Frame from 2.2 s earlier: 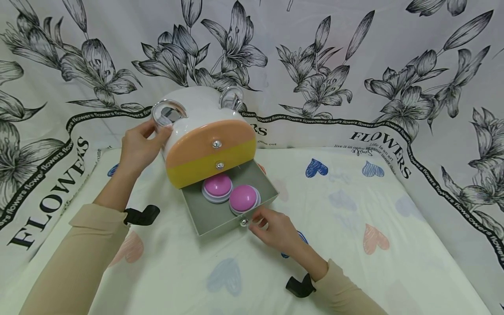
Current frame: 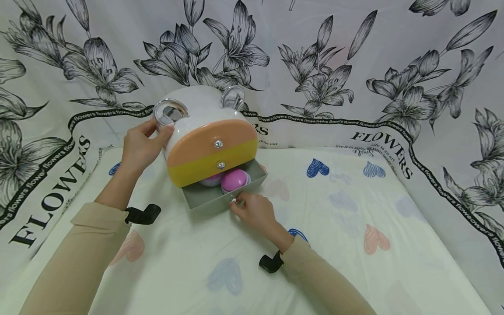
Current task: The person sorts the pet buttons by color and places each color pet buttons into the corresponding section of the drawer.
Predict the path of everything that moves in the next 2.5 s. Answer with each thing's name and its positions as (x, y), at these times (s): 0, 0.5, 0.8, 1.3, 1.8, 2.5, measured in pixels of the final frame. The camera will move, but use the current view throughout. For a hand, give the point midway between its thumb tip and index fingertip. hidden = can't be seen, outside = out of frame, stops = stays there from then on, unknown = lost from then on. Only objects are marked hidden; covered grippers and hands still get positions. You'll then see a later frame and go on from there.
gray-green drawer with silver knob: (224, 192) (222, 187) (221, 185) (220, 183) stops
right hand: (228, 206) (223, 198) (221, 194) (218, 189) stops

